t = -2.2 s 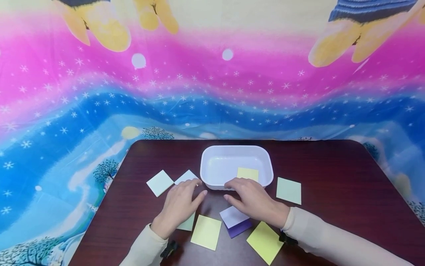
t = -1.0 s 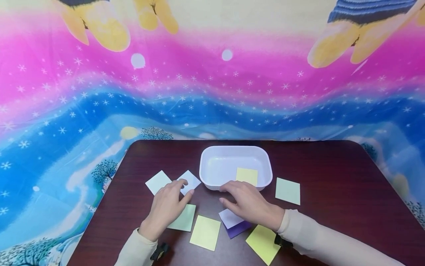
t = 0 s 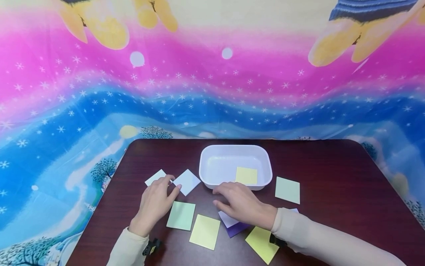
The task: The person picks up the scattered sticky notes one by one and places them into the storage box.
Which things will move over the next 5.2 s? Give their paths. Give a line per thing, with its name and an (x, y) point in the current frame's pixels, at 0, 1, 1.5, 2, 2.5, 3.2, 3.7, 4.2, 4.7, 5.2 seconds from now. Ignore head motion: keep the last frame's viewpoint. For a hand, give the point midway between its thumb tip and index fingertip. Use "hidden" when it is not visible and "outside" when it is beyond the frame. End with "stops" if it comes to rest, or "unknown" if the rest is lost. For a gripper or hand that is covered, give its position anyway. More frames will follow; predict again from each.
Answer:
left hand: (179, 184) (165, 178) (161, 178) (159, 181) (160, 181) (158, 181) (157, 183) (157, 182) (154, 178) (156, 174)
right hand: (216, 199) (213, 203) (211, 204) (208, 204) (205, 204) unknown

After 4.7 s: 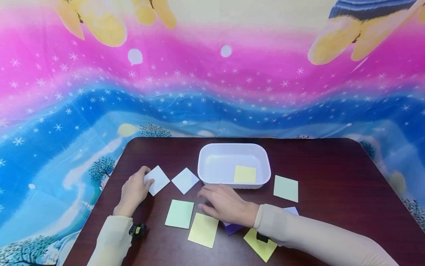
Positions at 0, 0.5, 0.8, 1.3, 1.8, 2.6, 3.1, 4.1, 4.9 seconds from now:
whitish sticky note pad with neon green edge: (156, 180) (156, 176) (156, 175) (158, 172) (160, 171) (165, 169) (169, 168) (176, 165) (184, 161)
left hand: (152, 176) (154, 173) (155, 172) (156, 169) (158, 168) (164, 168) (168, 167) (175, 163) (183, 158)
right hand: (200, 203) (200, 201) (200, 199) (201, 192) (202, 190) (207, 188) (210, 187) (215, 184) (219, 183)

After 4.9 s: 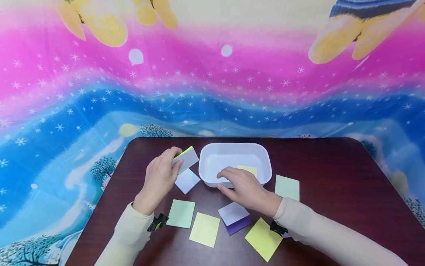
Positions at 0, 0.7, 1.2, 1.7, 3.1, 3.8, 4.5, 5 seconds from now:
whitish sticky note pad with neon green edge: (185, 160) (191, 158) (196, 158) (202, 158) (214, 161) (219, 165) (224, 170) (226, 173)
left hand: (184, 158) (190, 156) (195, 156) (201, 156) (214, 158) (220, 163) (224, 165) (227, 167)
right hand: (220, 183) (225, 181) (227, 181) (229, 180) (234, 180) stops

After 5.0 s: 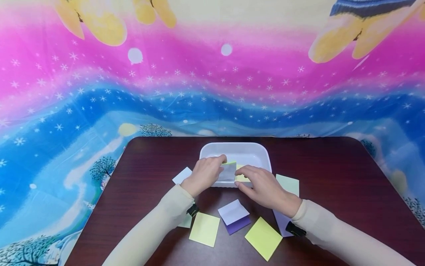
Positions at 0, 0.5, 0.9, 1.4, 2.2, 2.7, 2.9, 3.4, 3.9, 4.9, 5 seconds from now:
left hand: (227, 166) (227, 167) (225, 166) (227, 165) (226, 163) (226, 162) (226, 161) (227, 161) (229, 163) (237, 170) (238, 171)
right hand: (237, 181) (237, 181) (236, 181) (236, 181) (236, 181) (236, 181) (236, 181) (237, 180) (239, 179) (246, 183) (246, 184)

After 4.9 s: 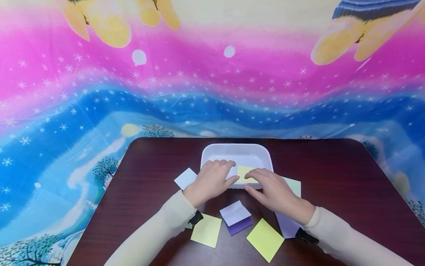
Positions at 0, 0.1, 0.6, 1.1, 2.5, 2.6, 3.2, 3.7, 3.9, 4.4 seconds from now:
left hand: (239, 171) (240, 172) (242, 176) (245, 180) (254, 190) (254, 190) (258, 192) (260, 196) (262, 196) (266, 203)
right hand: (248, 184) (248, 184) (250, 187) (255, 187) (270, 188) (271, 187) (280, 184) (286, 181) stops

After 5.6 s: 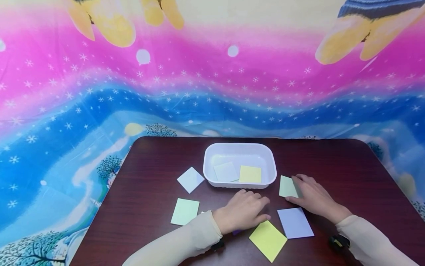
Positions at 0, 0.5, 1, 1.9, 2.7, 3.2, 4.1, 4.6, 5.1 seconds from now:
left hand: (271, 211) (270, 211) (270, 211) (274, 208) (275, 206) (275, 205) (275, 202) (275, 199) (273, 195)
right hand: (293, 189) (293, 189) (292, 188) (296, 182) (297, 180) (298, 179) (300, 178) (299, 177) (297, 176)

